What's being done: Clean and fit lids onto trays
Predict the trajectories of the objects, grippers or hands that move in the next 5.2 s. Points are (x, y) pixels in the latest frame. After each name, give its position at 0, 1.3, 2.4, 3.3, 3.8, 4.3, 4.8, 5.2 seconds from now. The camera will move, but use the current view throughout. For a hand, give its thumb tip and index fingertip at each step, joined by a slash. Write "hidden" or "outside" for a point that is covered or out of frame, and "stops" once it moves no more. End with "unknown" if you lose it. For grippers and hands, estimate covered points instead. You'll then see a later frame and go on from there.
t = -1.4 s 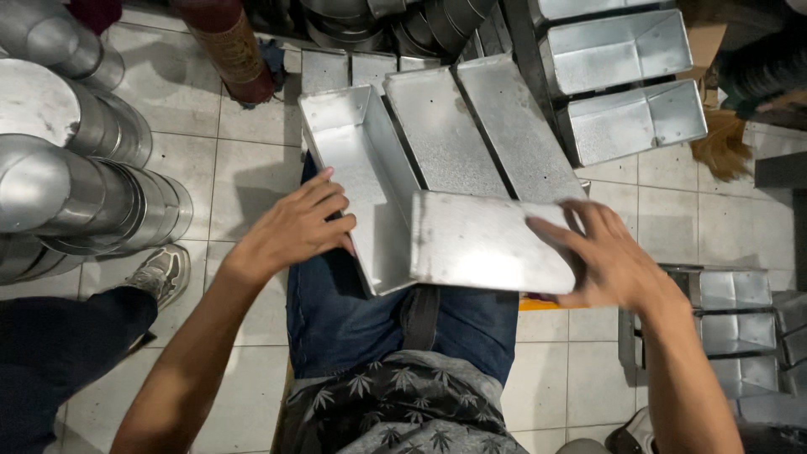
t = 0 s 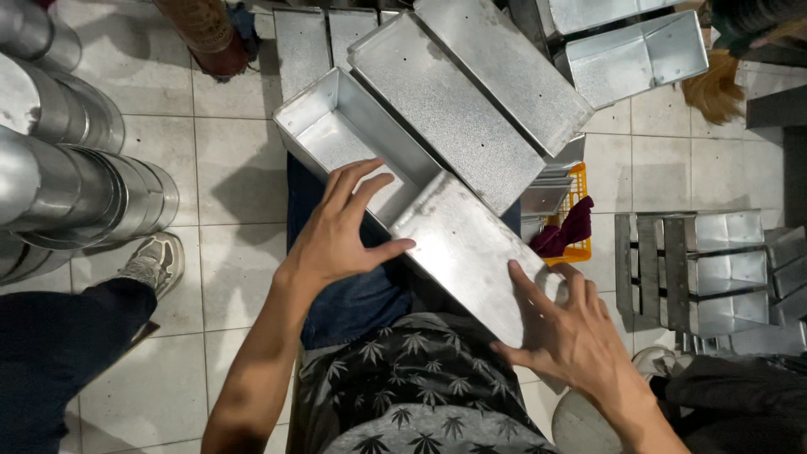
three-pan metal loaf tray with lids: (429, 120) (439, 115) (375, 97) (359, 30) (355, 32) (358, 42) (357, 61) (358, 78)
flat metal lid: (469, 261) (369, 168) (247, 121) outside (292, 23) (300, 34) (298, 54) (298, 73)
left hand: (412, 242)/(394, 181) (261, 88)/(257, 79) (169, 87)/(146, 70) outside (271, 34)/(260, 17) (278, 43)/(260, 32) (303, 146)/(284, 130) (287, 168)/(284, 170)
right hand: (495, 353)/(513, 264) (394, 210)/(410, 152) (581, 127)/(541, 126) (454, 20)/(450, 59) (427, 26)/(436, 64) (434, 50)/(439, 77) (434, 141)/(433, 130) (432, 156)/(439, 156)

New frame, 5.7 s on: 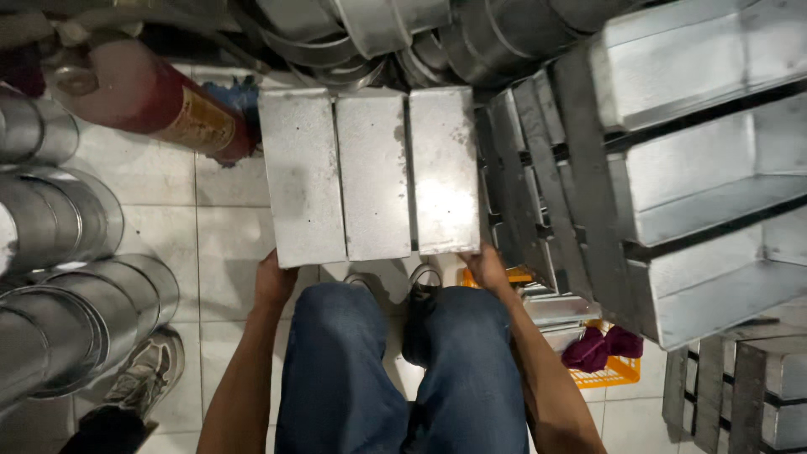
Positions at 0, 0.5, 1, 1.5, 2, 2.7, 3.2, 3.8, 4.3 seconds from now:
three-pan metal loaf tray with lids: (373, 174) (377, 183) (390, 210) stops
flat metal lid: (303, 177) (303, 183) (311, 206) stops
left hand: (295, 257)/(292, 256) (286, 252)/(284, 265) (283, 266)/(259, 232) (362, 257)/(378, 220) (369, 308)/(365, 291) (347, 361)/(351, 317) (380, 352)/(335, 308) (286, 264)/(264, 207) (682, 289)/(579, 227)
right hand: (458, 252)/(464, 245) (456, 252)/(465, 243) (467, 259)/(468, 253) (435, 342)/(443, 302) (518, 287)/(508, 274) (543, 410)/(550, 367) (466, 425)/(500, 377) (545, 415)/(543, 395) outside/(748, 328)

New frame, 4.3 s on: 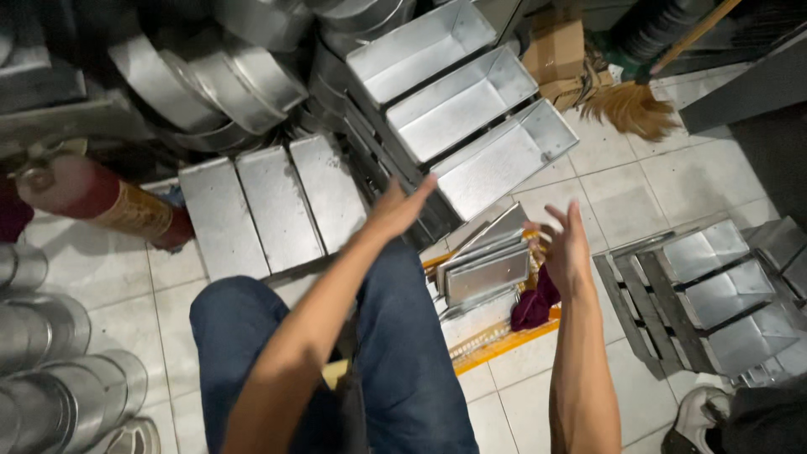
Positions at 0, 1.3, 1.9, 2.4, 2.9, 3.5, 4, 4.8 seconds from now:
three-pan metal loaf tray: (460, 105) (317, 289) (312, 290) (321, 291) (317, 288) (317, 293) (242, 183) (279, 193)
left hand: (435, 176)/(395, 178) (180, 253)/(203, 227) (367, 398)/(347, 380) (361, 382)/(351, 393) (373, 388)/(349, 394) (251, 387)/(226, 379) (114, 437)/(126, 418) (306, 168)/(269, 111)
right hand: (578, 202)/(545, 209) (445, 316)/(447, 293) (419, 329)/(429, 343) (317, 281)/(300, 250) (382, 262)/(376, 256) (378, 367)/(427, 349) (391, 203)/(388, 247) (368, 244)/(359, 250)

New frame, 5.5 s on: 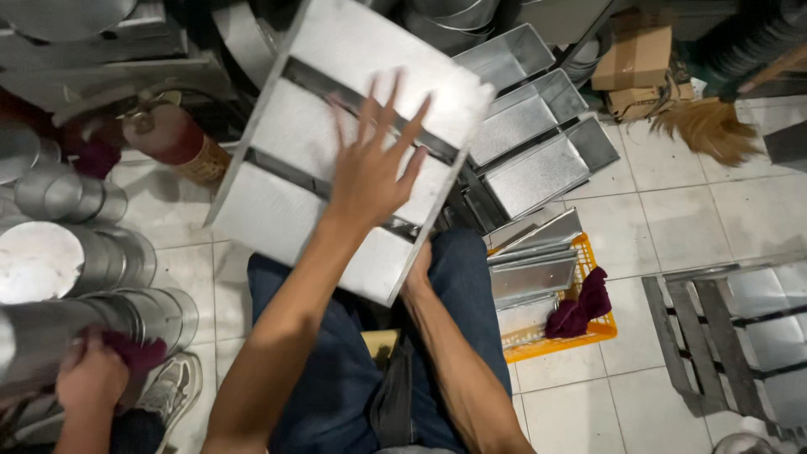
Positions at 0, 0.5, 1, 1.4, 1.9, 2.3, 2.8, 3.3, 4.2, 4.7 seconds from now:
three-pan metal loaf tray: (353, 154) (381, 140) (393, 190) (387, 241) (417, 225) (415, 220) (398, 205) (422, 200) (376, 226) (376, 226)
flat metal lid with two holes: hidden hidden hidden hidden hidden (543, 276) (535, 275) (561, 273) (445, 254) (501, 276)
left hand: (431, 147)/(432, 96) (322, 208)/(296, 155) (341, 313)/(315, 283) (393, 346)/(366, 327) (439, 321)/(418, 323) (438, 312)/(410, 322) (427, 320)/(412, 317) (441, 305)/(439, 290) (402, 259)/(396, 241) (379, 253)/(378, 236)
right hand: (415, 224)/(397, 217) (450, 220)/(471, 200) (444, 283)/(489, 287) (432, 328)/(464, 326) (526, 294)/(524, 286) (531, 292)/(524, 286) (497, 274)/(498, 275) (539, 298)/(546, 297) (514, 315)/(509, 295) (722, 329)/(648, 262)

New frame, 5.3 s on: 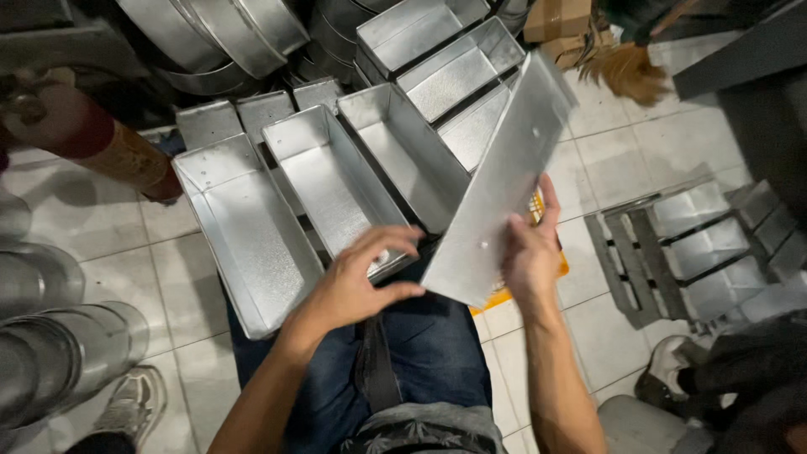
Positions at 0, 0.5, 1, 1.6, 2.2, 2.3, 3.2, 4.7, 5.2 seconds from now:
three-pan metal loaf tray: (338, 189) (332, 191) (332, 188) (333, 188) (328, 190) (329, 190) (334, 188) (319, 221) (297, 243)
flat metal lid with two holes: (502, 183) (501, 280) (506, 307) (501, 295) (468, 235) (460, 221) (413, 156) (389, 186) (369, 207)
left hand: (421, 294)/(419, 253) (409, 263)/(396, 269) (407, 260)/(394, 274) (409, 258)/(395, 272) (425, 279)/(394, 264) (426, 280)/(393, 260) (436, 281)/(396, 265) (421, 298)/(377, 331) (409, 324)/(376, 346)
right hand: (514, 222)/(546, 189) (478, 329)/(525, 239) (484, 356)/(500, 276) (480, 341)/(492, 264) (436, 279)/(453, 211) (424, 263)/(444, 197) (360, 150)/(381, 112) (508, 223)/(485, 228) (463, 201)/(473, 208)

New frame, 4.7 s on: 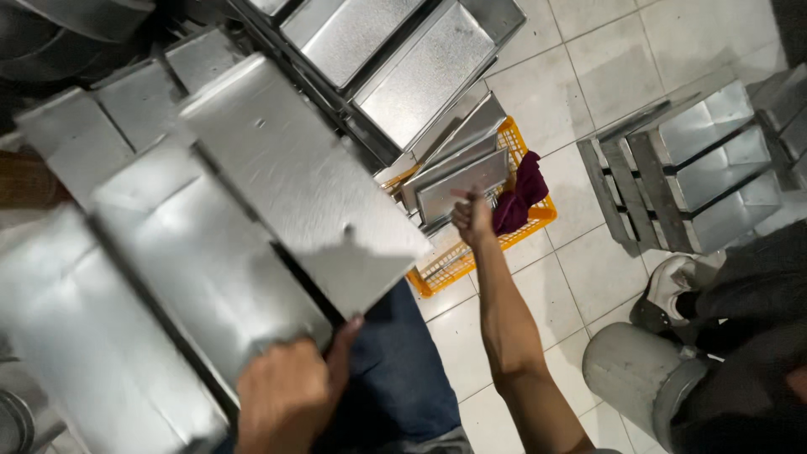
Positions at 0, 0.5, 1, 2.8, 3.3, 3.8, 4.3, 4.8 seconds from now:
three-pan metal loaf tray: (208, 259) (191, 287) (199, 275) (198, 219) stops
flat metal lid with two holes: (303, 183) (287, 210) (300, 196) (290, 144) stops
stained metal lid: hidden (458, 162) (463, 147) (350, 276) (338, 263) (323, 293) (324, 256) (323, 258)
maroon cloth: (520, 194) (520, 194) (520, 194) (520, 194) (520, 194) (515, 201) (561, 188) (381, 247)
left hand: (355, 331)/(309, 373) (349, 354)/(312, 387) (361, 361)/(328, 351) (324, 348)/(294, 272) (242, 336)/(243, 292) (191, 353)/(127, 268) (189, 288)/(172, 251) (167, 278)/(189, 242)
right hand: (477, 181)/(452, 190) (428, 152)/(441, 159) (457, 162)/(468, 165) (298, 281)/(279, 230) (526, 204)/(513, 190) (492, 219)/(501, 229) (604, 208)/(588, 196) (359, 301)/(330, 231)

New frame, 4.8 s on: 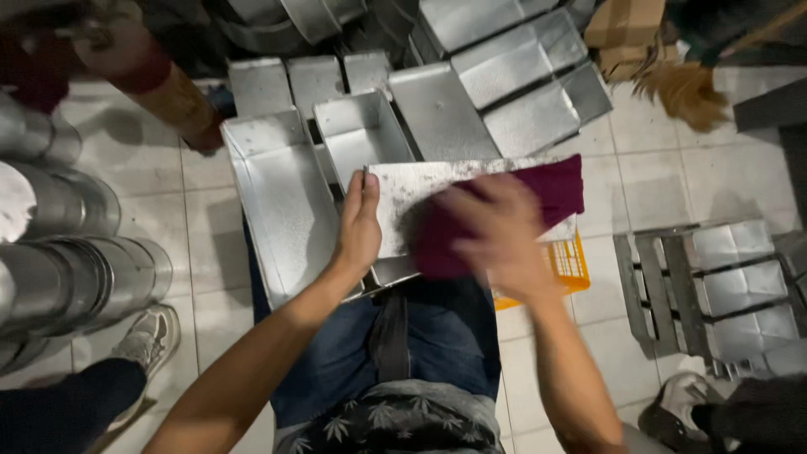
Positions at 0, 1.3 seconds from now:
stained metal lid: (460, 204) (479, 177)
maroon cloth: (498, 214) (646, 217)
left hand: (369, 171)/(359, 169) (420, 226)/(417, 219)
right hand: (481, 241)/(476, 185) (710, 195)/(694, 170)

